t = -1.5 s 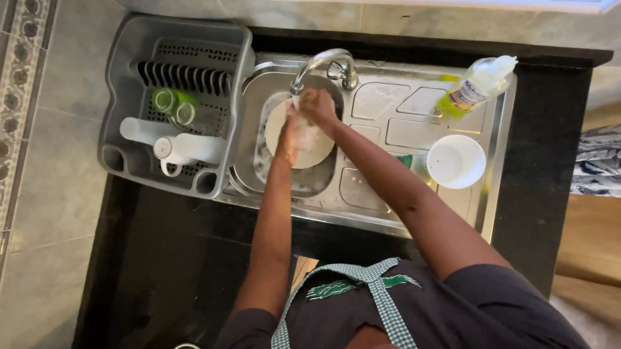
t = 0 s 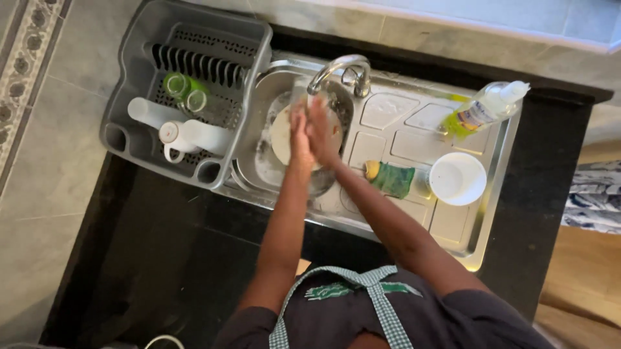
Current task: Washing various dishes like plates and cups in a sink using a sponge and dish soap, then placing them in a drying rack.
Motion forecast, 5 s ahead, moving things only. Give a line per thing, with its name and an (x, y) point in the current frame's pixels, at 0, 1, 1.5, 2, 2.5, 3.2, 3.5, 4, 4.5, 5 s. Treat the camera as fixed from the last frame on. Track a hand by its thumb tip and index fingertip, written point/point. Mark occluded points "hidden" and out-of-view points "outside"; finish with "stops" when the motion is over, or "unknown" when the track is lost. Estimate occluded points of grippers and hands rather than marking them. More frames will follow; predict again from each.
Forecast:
clear drinking glass: (309, 105) (316, 131) (310, 101) (301, 118) (302, 116) (306, 114) (309, 118) (293, 134) (254, 122) (204, 107)
olive-yellow scouring pad: hidden hidden (316, 121) (318, 113) (311, 114) (391, 147) (381, 146) stops
left hand: (304, 111)/(305, 108) (295, 113)/(310, 124) (288, 106)/(300, 113) (307, 117)/(296, 103) (303, 109)/(296, 112) (294, 110)/(314, 118) (294, 107)/(303, 110) (299, 133)/(285, 125) (210, 85)/(192, 80) (255, 122)/(243, 104)
right hand: (314, 113)/(318, 93) (308, 111)/(311, 113) (322, 84)/(310, 95) (318, 97)/(333, 91) (312, 98)/(331, 77) (358, 131)/(363, 115) (342, 96)/(332, 91) (308, 113)/(308, 101) (366, 142)/(357, 136) (394, 142)/(386, 135)

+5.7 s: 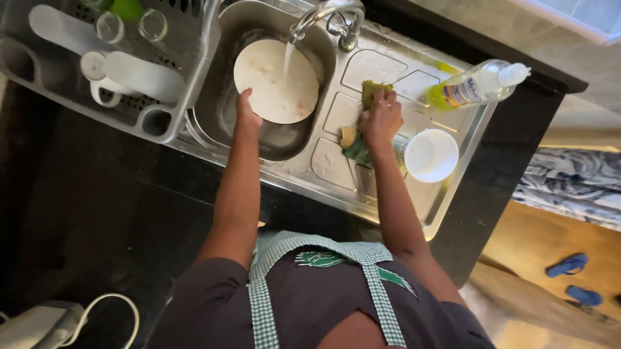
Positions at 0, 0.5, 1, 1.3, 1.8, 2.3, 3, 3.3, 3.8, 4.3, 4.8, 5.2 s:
white plate with dark rim: (277, 81) (258, 77) (250, 69) (250, 58) (255, 32) (262, 25) (253, 28) (254, 30) (254, 36) (241, 47) (259, 112) (275, 125)
olive-yellow scouring pad: (375, 95) (237, 77) (217, 59) (217, 44) (284, 68) (277, 75) (275, 73) (267, 87) (264, 91) (265, 85) (244, 146) (258, 161)
dish soap bottle: (475, 87) (475, 87) (475, 87) (475, 87) (475, 87) (475, 87) (475, 87) (475, 87) (475, 87) (475, 87) (475, 87) (439, 69)
left hand: (252, 75)/(256, 84) (227, 89)/(219, 75) (207, 69)/(202, 56) (208, 63)/(202, 52) (212, 42)/(216, 42) (233, 35)/(219, 15) (228, 41)/(212, 25) (228, 43)/(213, 28) (231, 36)/(213, 25) (208, 56)/(195, 54) (221, 123)/(233, 119) (234, 143)/(244, 131)
right hand: (366, 114)/(377, 96) (242, 97)/(237, 76) (218, 88)/(209, 53) (215, 77)/(206, 43) (267, 84)/(272, 55) (269, 79)/(271, 76) (271, 80)/(272, 78) (265, 83)/(265, 83) (269, 81)/(270, 86) (254, 104)/(258, 87) (362, 122)/(381, 108) (426, 66)/(447, 56)

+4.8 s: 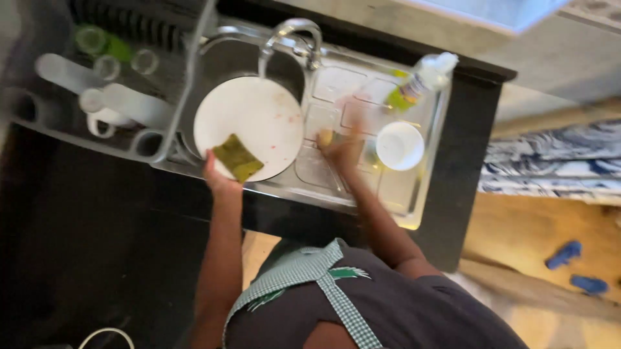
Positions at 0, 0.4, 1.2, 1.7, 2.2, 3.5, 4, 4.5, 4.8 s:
white plate with dark rim: (248, 129) (264, 139) (278, 149) (272, 143) (268, 141) (235, 115) (241, 111) (250, 102) (251, 97)
olive-yellow scouring pad: (238, 158) (252, 168) (269, 172) (265, 167) (261, 165) (187, 112) (205, 60) (205, 45) (217, 21)
dish soap bottle: (419, 82) (399, 73) (389, 84) (413, 104) outside outside stops
left hand: (215, 143)/(225, 140) (228, 161)/(236, 151) (239, 165)/(247, 150) (235, 165)/(242, 151) (229, 162)/(236, 147) (203, 124)/(197, 130) (226, 132)/(217, 112) (219, 115)/(221, 103) (223, 124)/(212, 91)
right hand: (344, 133)/(359, 118) (391, 76)/(406, 65) (362, 61)/(356, 60) (380, 75)/(373, 75) outside (209, 131)/(192, 108) (200, 44)/(191, 40) (209, 14)/(218, 29) (227, 6)/(224, 19)

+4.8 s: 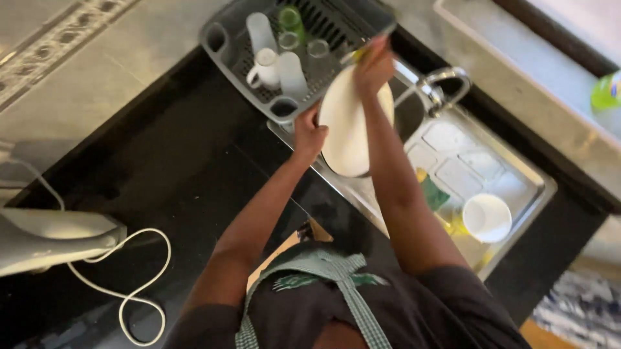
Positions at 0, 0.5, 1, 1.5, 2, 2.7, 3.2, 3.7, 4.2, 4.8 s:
white plate with dark rim: (354, 119) (344, 123) (346, 129) (340, 132) (331, 123) (336, 124) (335, 112) (334, 104) (343, 107) (350, 111)
olive-yellow scouring pad: (361, 54) (322, 87) (333, 58) (333, 61) (314, 126) (330, 91) (310, 97) (353, 95) (342, 118) (338, 128)
left hand: (322, 129)/(328, 101) (312, 135)/(319, 101) (312, 141)/(321, 108) (309, 143)/(310, 114) (306, 115)/(300, 106) (311, 119)/(304, 106) (301, 110)/(295, 100) (307, 101)/(300, 90) (318, 104)/(308, 93) (323, 106)/(315, 94)
right hand: (377, 47)/(365, 55) (351, 59)/(337, 65) (351, 46)/(341, 50) (352, 50)/(363, 45) (320, 123)/(323, 114) (328, 94)/(341, 78) (297, 119)/(311, 90) (320, 116)/(345, 94) (325, 134)/(338, 108) (329, 135)/(343, 111)

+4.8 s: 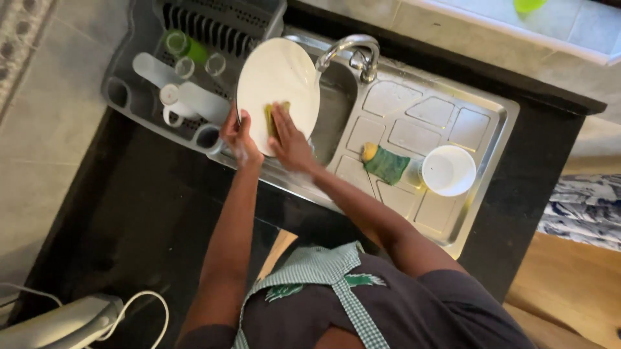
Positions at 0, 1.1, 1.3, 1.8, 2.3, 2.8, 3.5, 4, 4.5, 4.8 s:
white plate with dark rim: (278, 97) (318, 86) (321, 77) (312, 76) (322, 77) (313, 119) (305, 118) (304, 113) (295, 109) (301, 130)
olive-yellow scouring pad: (277, 117) (347, 129) (368, 98) (355, 111) (360, 122) (350, 116) (302, 71) (297, 71) (293, 72) (291, 72)
left hand: (248, 103)/(237, 94) (305, 120)/(311, 117) (294, 103)/(299, 105) (307, 97)/(303, 100) (297, 97)/(295, 105) (323, 161)/(331, 138) (302, 132)/(288, 127) (301, 126)/(295, 120) (273, 131)/(266, 112) (274, 139)/(275, 115)
right hand: (270, 129)/(274, 98) (346, 94)/(356, 93) (346, 92)/(357, 92) (337, 103)/(346, 96) (342, 134)/(339, 115) (336, 127)/(346, 122) (307, 84)/(301, 66) (319, 88)/(323, 72) (314, 81)/(312, 69) (275, 81)/(278, 78)

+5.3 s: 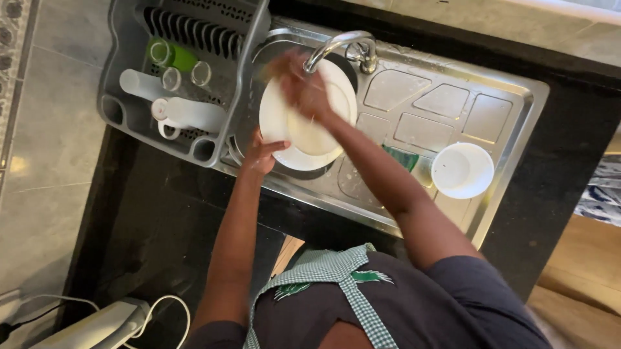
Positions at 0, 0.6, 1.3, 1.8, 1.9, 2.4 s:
white plate with dark rim: (308, 114) (293, 110) (308, 108) (333, 114) (333, 106) (300, 98)
olive-yellow scouring pad: (273, 70) (340, 97) (399, 117) stops
left hand: (292, 148)/(281, 122) (278, 140)/(265, 121) (269, 128)/(273, 121) (298, 113)/(301, 108) (285, 104)/(286, 103) (309, 138)/(287, 130)
right hand: (279, 88)/(279, 77) (338, 88)/(341, 85) (331, 100)/(341, 85) (357, 151)/(358, 145) (379, 136)/(388, 97) (327, 108)/(328, 116)

